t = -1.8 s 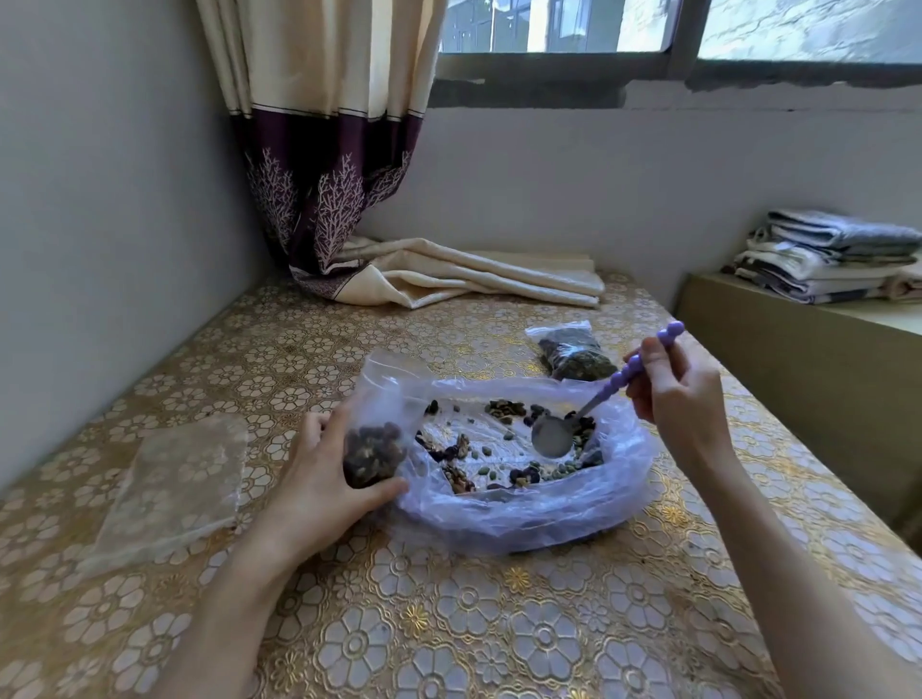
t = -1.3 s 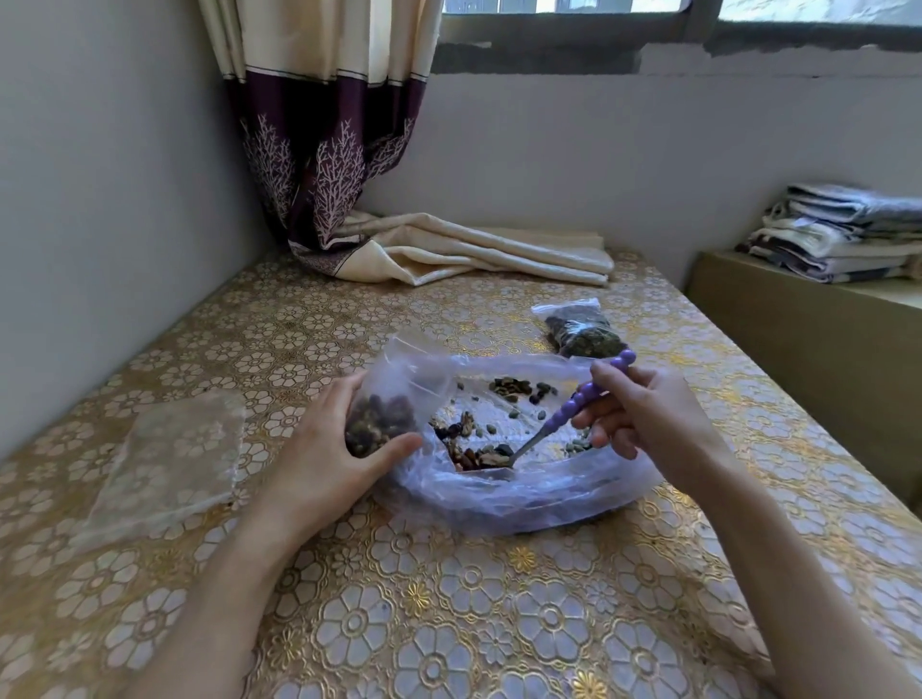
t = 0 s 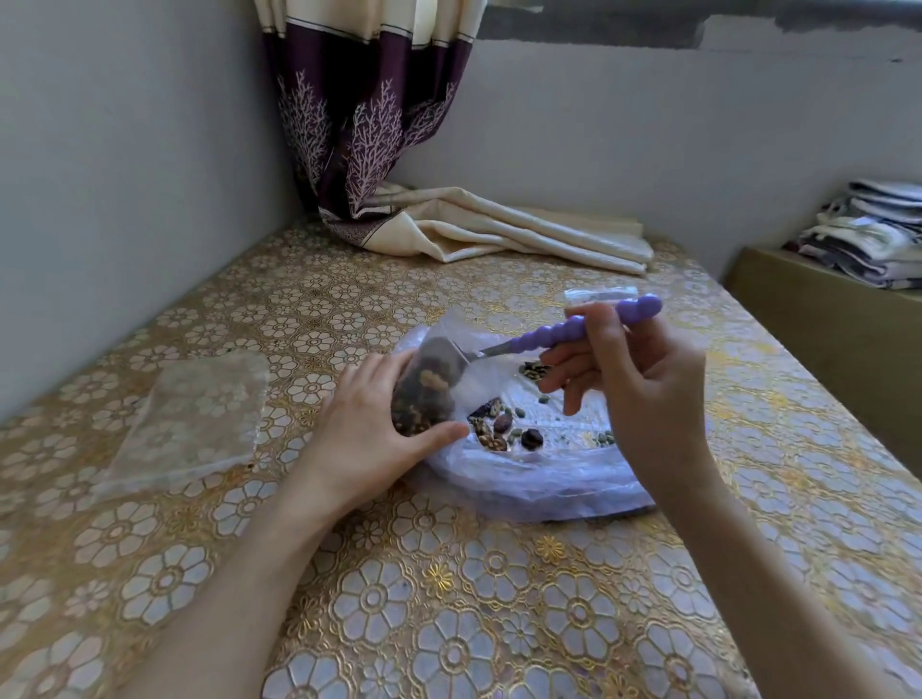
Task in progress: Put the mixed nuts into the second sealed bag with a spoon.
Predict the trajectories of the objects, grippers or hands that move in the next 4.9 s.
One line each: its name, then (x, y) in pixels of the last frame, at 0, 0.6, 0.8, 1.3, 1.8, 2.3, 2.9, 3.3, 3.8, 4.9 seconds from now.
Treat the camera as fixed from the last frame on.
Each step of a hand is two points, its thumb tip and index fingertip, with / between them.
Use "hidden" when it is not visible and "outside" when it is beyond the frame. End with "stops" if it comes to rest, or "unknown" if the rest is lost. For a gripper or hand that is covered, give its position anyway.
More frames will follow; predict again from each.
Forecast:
metal spoon with purple handle: (536, 339) (642, 348) (649, 370) (595, 396) (570, 399) (616, 373) (559, 342) (539, 341) (610, 370) (533, 378)
clear zip bag of mixed nuts: (428, 395) (422, 390) (417, 385) (421, 386) (422, 388) (426, 393) (427, 395) (415, 387) (386, 372) (397, 375)
left hand: (470, 428)/(427, 346) (457, 409)/(413, 342) (449, 402)/(414, 346) (458, 407)/(417, 344) (458, 408)/(417, 342) (456, 420)/(418, 347) (461, 418)/(424, 357) (461, 406)/(421, 357) (421, 367)/(397, 351) (430, 373)/(401, 349)
right hand: (597, 302)/(561, 319) (717, 315)/(682, 340) (705, 319)/(674, 354) (636, 348)/(621, 385) (608, 365)/(586, 400) (670, 348)/(643, 374) (628, 308)/(585, 337) (595, 336)/(567, 332) (656, 332)/(624, 368) (563, 351)/(539, 384)

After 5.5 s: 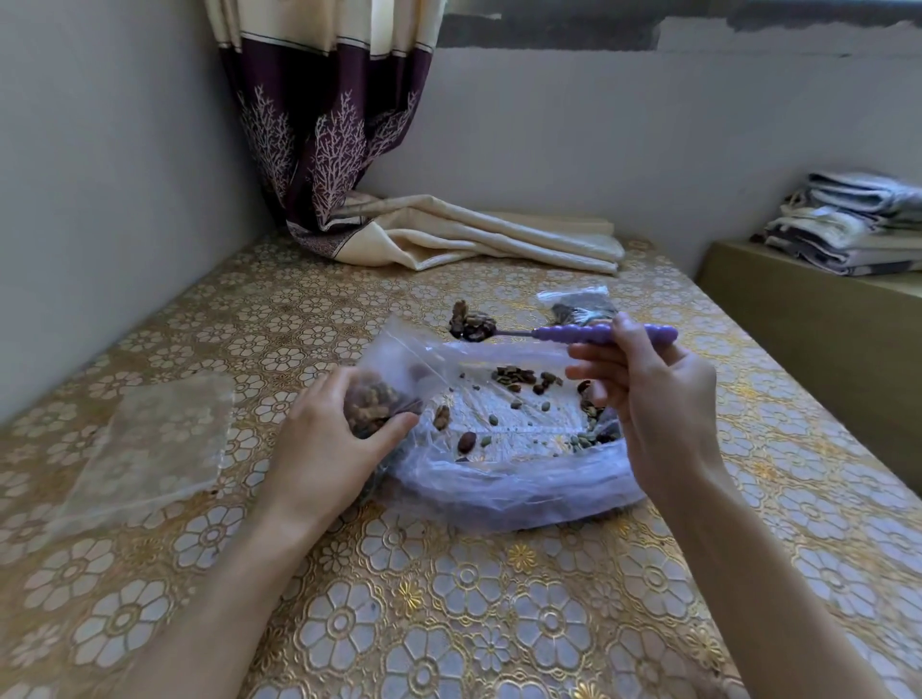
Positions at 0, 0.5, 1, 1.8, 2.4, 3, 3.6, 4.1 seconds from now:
metal spoon with purple handle: (563, 333) (483, 357) (585, 315) (602, 351) (589, 389) (614, 366) (519, 275) (465, 249)
left hand: (416, 417)/(382, 377) (421, 417)/(375, 364) (415, 405)/(392, 366) (410, 400)/(387, 370) (413, 405)/(390, 372) (431, 430)/(407, 382) (437, 438)/(407, 376) (427, 413)/(403, 376)
right hand: (618, 314)/(588, 337) (537, 347)/(509, 347) (659, 280)/(622, 295) (594, 277)/(592, 315) (582, 332)/(584, 372) (640, 305)/(629, 339) (560, 191)/(543, 234) (488, 153)/(483, 207)

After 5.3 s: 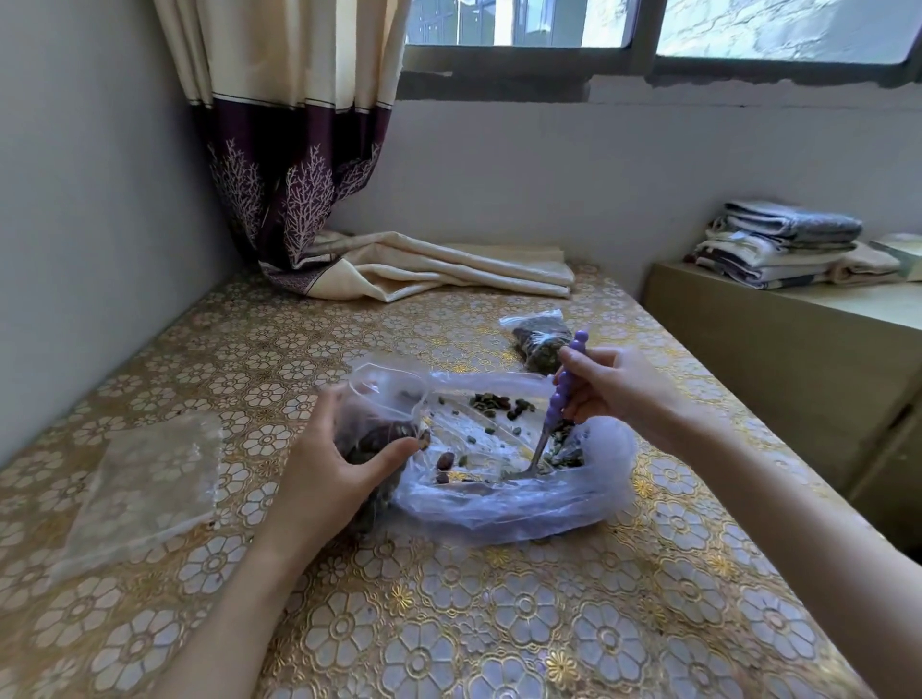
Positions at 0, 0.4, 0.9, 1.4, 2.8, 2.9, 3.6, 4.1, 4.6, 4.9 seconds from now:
metal spoon with purple handle: (553, 412) (539, 423) (551, 404) (561, 378) (537, 339) (544, 367) (518, 432) (502, 433) (540, 391) (527, 335)
clear zip bag of mixed nuts: (379, 445) (376, 446) (389, 446) (393, 447) (344, 428) (351, 429) (359, 435) (373, 435) (379, 447) (378, 447)
left hand: (419, 451)/(382, 406) (411, 444)/(380, 387) (434, 476)/(390, 386) (436, 477)/(395, 387) (381, 425)/(347, 378) (383, 429)/(351, 384) (389, 432)/(361, 385) (407, 445)/(370, 386) (375, 423)/(381, 377) (373, 425)/(379, 371)
right hand: (558, 351)/(553, 382) (549, 370)/(543, 403) (578, 344)/(567, 377) (600, 319)/(584, 351) (577, 279)/(564, 304) (574, 309)/(565, 331) (537, 380)/(535, 409) (534, 398)/(527, 420) (582, 355)/(568, 379) (583, 289)/(567, 319)

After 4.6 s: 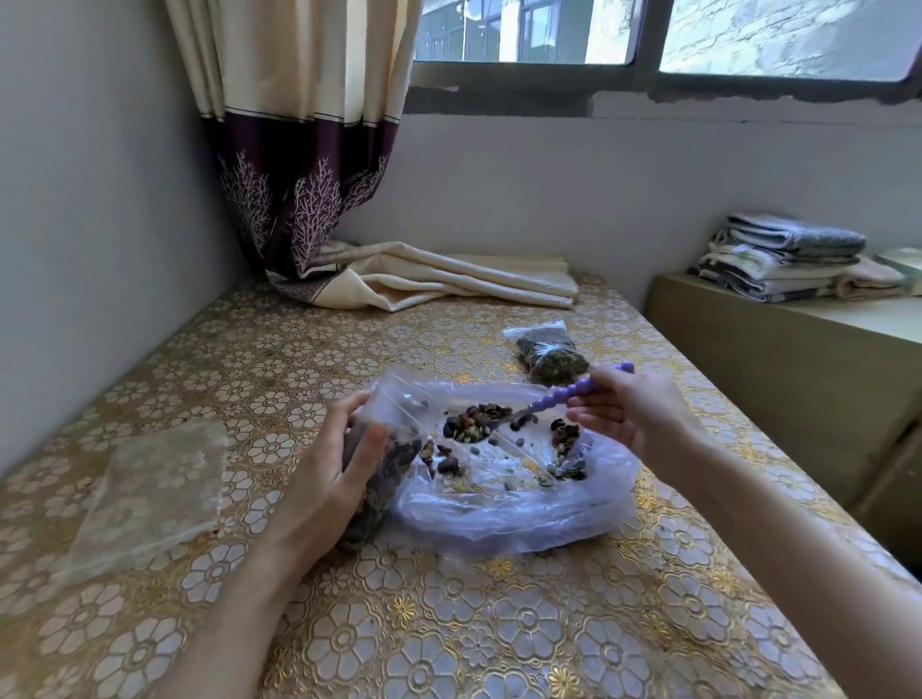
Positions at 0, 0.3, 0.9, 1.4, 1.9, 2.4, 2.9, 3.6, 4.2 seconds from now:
metal spoon with purple handle: (543, 402) (530, 347) (482, 345) (590, 385) (628, 441) (608, 439) (601, 428) (463, 384) (553, 388)
clear zip bag of mixed nuts: (383, 457) (382, 457) (382, 446) (383, 445) (383, 449) (384, 449) (383, 447) (376, 447) (350, 430)
left hand: (380, 434)/(386, 387) (378, 436)/(384, 381) (421, 471)/(382, 392) (416, 464)/(383, 401) (412, 463)/(385, 402) (413, 464)/(386, 403) (419, 464)/(385, 400) (413, 454)/(377, 397) (392, 429)/(333, 376)
right hand: (585, 367)/(572, 390) (587, 302)/(571, 331) (529, 311)/(518, 331) (635, 339)/(623, 367) (668, 397)/(653, 434) (629, 424)/(625, 428) (642, 413)/(629, 422) (499, 371)/(487, 369) (600, 368)/(593, 373)

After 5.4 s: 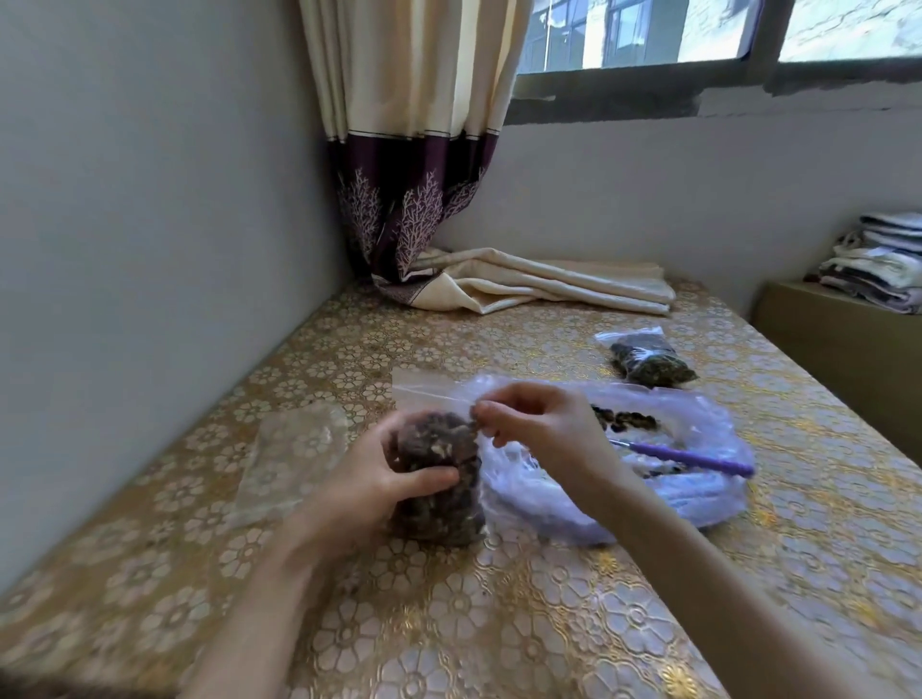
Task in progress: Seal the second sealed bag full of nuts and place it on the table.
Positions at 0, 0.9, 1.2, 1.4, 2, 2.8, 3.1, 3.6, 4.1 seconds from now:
clear zip bag of mixed nuts: (436, 463) (441, 449) (454, 481) stops
left hand: (467, 485)/(457, 414) (451, 447)/(458, 419) (430, 421)/(437, 415) (414, 420)/(425, 413) (406, 420)/(419, 423) (426, 424)/(431, 415) (429, 418)/(438, 414) (449, 429)/(446, 429) (455, 421)/(460, 431)
right hand: (475, 409)/(469, 412) (499, 402)/(482, 399) (499, 416)/(496, 415) (500, 416)/(496, 414) (511, 417)/(501, 414) (492, 415)/(492, 426) (487, 418)/(489, 426) (476, 425)/(478, 428) (469, 424)/(468, 428)

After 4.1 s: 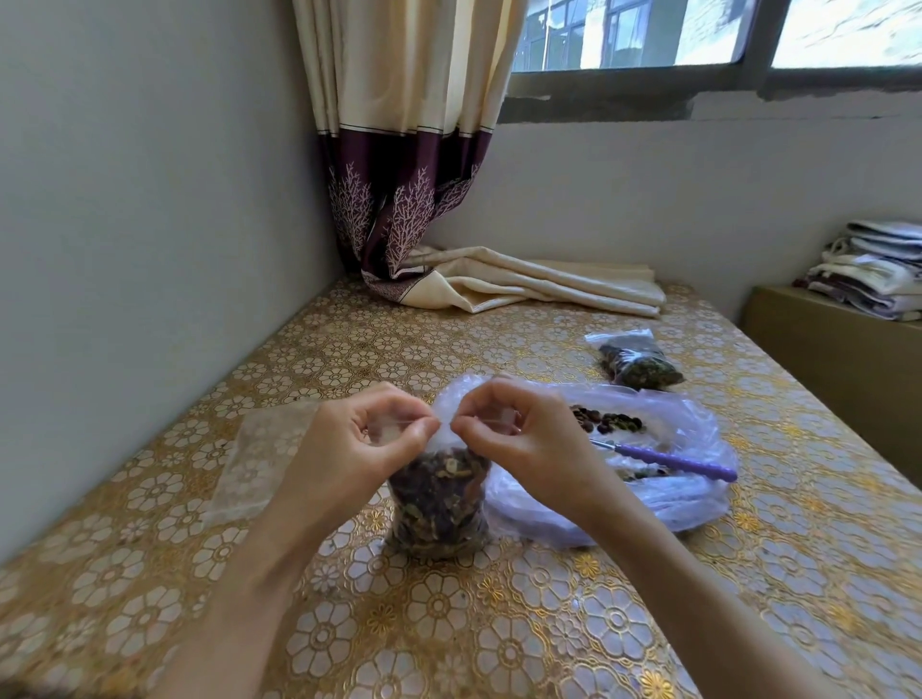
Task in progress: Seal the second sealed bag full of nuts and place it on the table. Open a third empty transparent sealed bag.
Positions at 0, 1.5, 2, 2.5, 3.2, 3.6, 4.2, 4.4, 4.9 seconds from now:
clear zip bag of mixed nuts: (438, 484) (438, 470) (483, 343) (569, 347) (580, 346) stops
empty clear zip bag: (264, 458) (264, 458) (264, 458) (292, 431) (405, 330) (521, 237) (612, 225) (612, 236) (624, 247)
left hand: (438, 421)/(443, 432) (434, 489)/(436, 441) (429, 363)/(443, 348) (368, 422)/(359, 391) (381, 310)/(388, 306) (472, 245)/(471, 246) (597, 268)/(600, 271) (609, 266)/(591, 274) (595, 276)/(597, 277)
right hand: (452, 424)/(451, 428) (495, 399)/(489, 397) (486, 365)/(489, 351) (563, 337)/(587, 356) (537, 336)/(529, 334) (527, 301)/(523, 295) (593, 281)/(588, 283) (577, 286)/(587, 295) (562, 293)/(584, 308)

